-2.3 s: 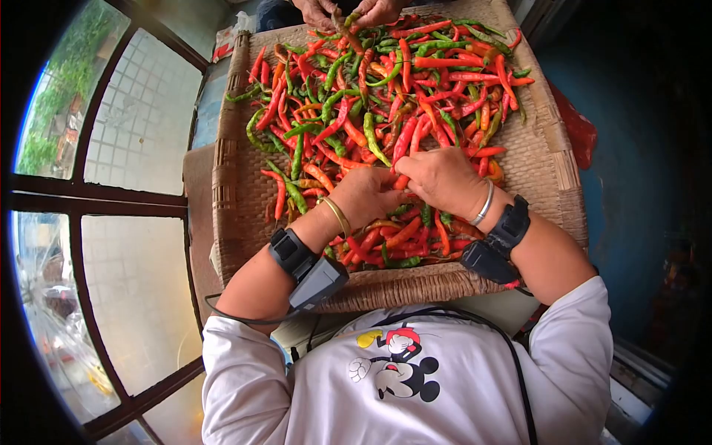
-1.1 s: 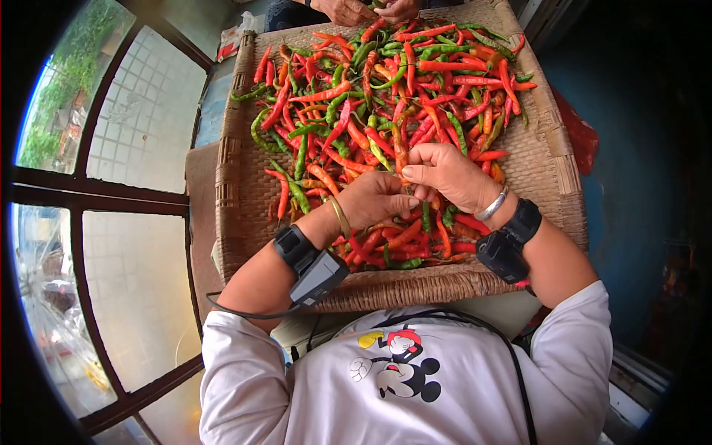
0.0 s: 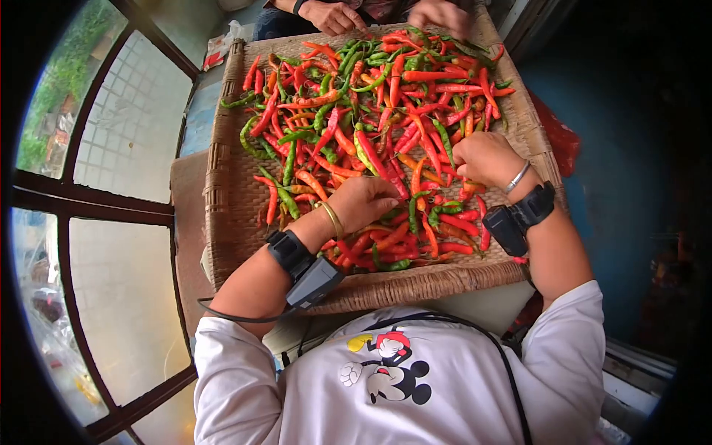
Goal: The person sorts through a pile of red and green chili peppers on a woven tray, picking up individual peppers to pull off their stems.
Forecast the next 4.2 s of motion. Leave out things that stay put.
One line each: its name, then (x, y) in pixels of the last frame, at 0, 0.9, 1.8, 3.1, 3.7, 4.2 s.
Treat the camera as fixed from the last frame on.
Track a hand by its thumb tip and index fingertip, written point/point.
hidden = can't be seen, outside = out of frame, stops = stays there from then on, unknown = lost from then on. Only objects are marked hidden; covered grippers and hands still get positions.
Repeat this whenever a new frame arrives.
curved orange-red chili: hidden (419, 173) (366, 110) hidden hidden hidden
left hand: (395, 204)/(396, 198) (410, 211)/(416, 190) (352, 130)/(362, 138) (408, 195)/(410, 201) (401, 185)/(409, 204) (390, 169)/(401, 171)
right hand: (465, 167)/(466, 162) (444, 196)/(440, 189) (444, 124)/(439, 133) (411, 170)/(410, 182) (401, 222)/(397, 215) (407, 183)/(406, 177)

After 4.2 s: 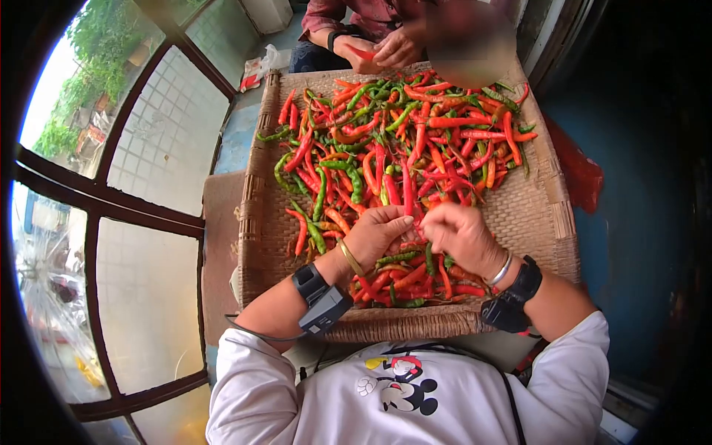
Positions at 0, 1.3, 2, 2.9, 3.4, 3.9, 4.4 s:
long orange-red chili: hidden (434, 210) (441, 203) (445, 207) (427, 189) (366, 121) (366, 121)
left hand: (411, 217)/(421, 219) (418, 227)/(423, 220) (424, 235)/(425, 237) (421, 240)/(426, 226) (369, 177)/(376, 179) (383, 197)/(389, 189) (396, 206)/(403, 203)
right hand: (424, 233)/(424, 227) (428, 234)/(438, 232) (465, 177)/(453, 175) (440, 236)/(441, 228) (452, 188)/(449, 194) (502, 146)/(510, 127) (512, 126)/(509, 120)

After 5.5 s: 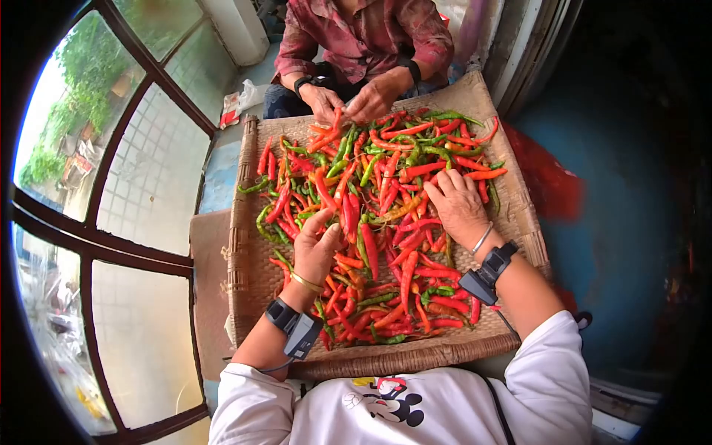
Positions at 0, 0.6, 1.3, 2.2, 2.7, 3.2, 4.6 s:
brownish-orange chili: (402, 210) (402, 210) (402, 210) (402, 210) (363, 205) (321, 199) (331, 206)
left hand: (338, 225)/(336, 213) (380, 263)/(384, 253) (411, 300)/(413, 289) (331, 225)/(334, 223) (375, 265)/(379, 244) (327, 222)/(331, 219) (322, 218)/(335, 218)
right hand: (440, 199)/(436, 188) (442, 222)/(443, 224) (391, 279)/(392, 281) (399, 262)/(394, 249) (382, 274)/(371, 266) (451, 202)/(460, 193) (414, 244)/(414, 245)

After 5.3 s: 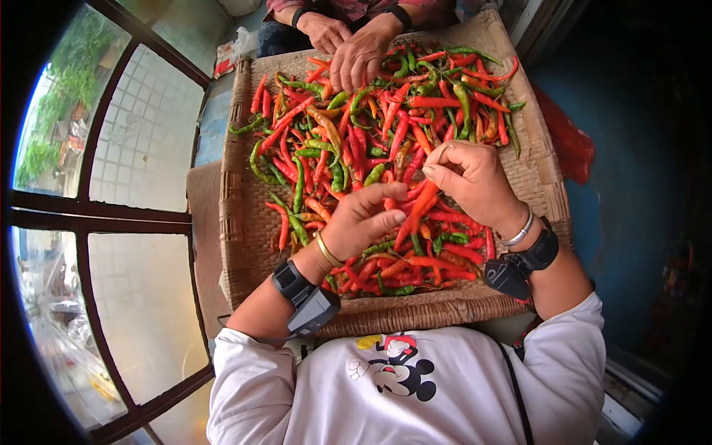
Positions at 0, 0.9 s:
left hand: (399, 213)/(406, 192) (375, 186)/(385, 181)
right hand: (429, 172)/(433, 167) (431, 158)/(432, 151)

